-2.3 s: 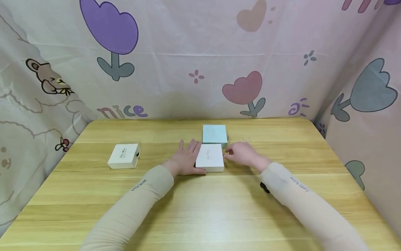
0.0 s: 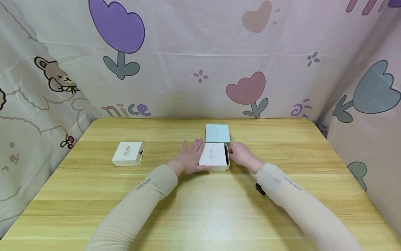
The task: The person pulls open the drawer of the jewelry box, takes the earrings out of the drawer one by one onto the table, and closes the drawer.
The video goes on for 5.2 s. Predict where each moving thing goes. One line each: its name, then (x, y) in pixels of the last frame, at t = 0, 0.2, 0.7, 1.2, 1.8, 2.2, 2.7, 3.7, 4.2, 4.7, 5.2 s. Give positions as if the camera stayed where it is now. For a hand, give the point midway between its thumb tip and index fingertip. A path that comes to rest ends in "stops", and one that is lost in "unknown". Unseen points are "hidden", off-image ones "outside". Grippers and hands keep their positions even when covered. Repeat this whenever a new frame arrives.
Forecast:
dangling pearl earring: hidden hidden hidden hidden (228, 153) (229, 152) (230, 152) (230, 152) (230, 152) (230, 152) (242, 141)
right hand: (230, 155) (231, 156) (233, 155) (237, 155) (239, 155) (242, 156) (246, 156) (235, 151) (232, 155) (231, 153) (241, 140)

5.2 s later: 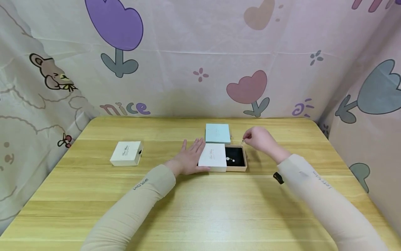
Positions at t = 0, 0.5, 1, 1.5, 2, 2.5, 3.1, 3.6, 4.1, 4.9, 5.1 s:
dangling pearl earring: (242, 142) (255, 135) (257, 136) (259, 136) (258, 138) (261, 139) stops
right hand: (242, 140) (255, 133) (257, 132) (259, 133) (259, 136) (262, 139) (264, 140) (262, 135) (244, 144) (231, 162) (231, 163)

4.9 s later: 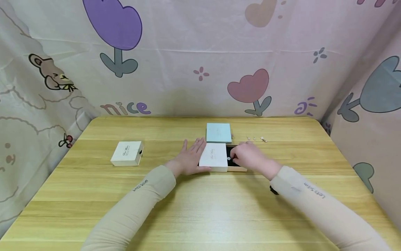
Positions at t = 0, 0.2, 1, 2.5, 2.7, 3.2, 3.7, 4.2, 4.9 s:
dangling pearl earring: (230, 159) (230, 159) (230, 159) (244, 143) (253, 137) (266, 136) (267, 135) (267, 134) (269, 139)
right hand: (232, 162) (232, 163) (231, 162) (244, 142) (253, 136) (268, 134) (268, 131) (269, 133) (270, 139)

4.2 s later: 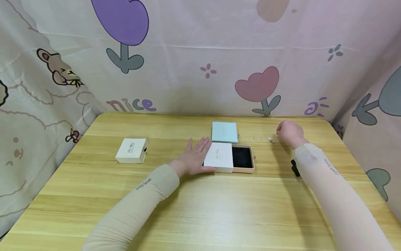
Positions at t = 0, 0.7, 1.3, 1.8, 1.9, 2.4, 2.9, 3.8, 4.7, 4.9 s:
dangling pearl earring: (275, 135) (277, 140) (278, 141) (279, 140) stops
right hand: (278, 134) (278, 140) (277, 141) (278, 141) (279, 141) (256, 142) (248, 160) (247, 161) (240, 160) (239, 160)

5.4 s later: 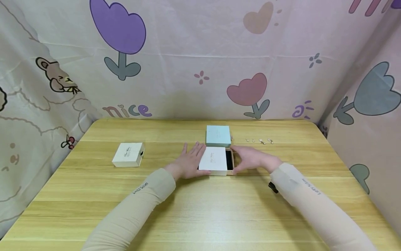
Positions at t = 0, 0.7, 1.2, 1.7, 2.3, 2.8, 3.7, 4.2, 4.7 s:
pale pink jewelry box: (214, 160) (213, 160) (213, 160) (213, 161) (195, 158) (191, 142) (193, 135) stops
cream jewelry box with black tab: (128, 155) (128, 155) (128, 155) (128, 155) (128, 155) (128, 155) (128, 155) (128, 155) (137, 156)

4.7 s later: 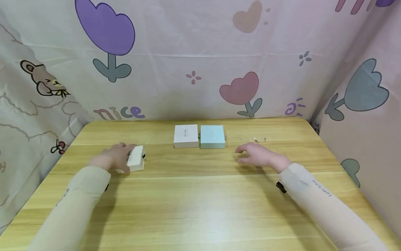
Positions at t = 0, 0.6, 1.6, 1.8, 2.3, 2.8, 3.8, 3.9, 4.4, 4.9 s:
cream jewelry box with black tab: (130, 158) (152, 162) (164, 162) (169, 162) hidden hidden (211, 161) stops
left hand: (126, 159) (150, 162) (159, 162) (164, 163) unknown
right hand: (234, 157) (233, 158) (235, 158) (235, 157) (232, 158) (232, 158) (230, 157) (227, 157) (219, 160) (221, 163)

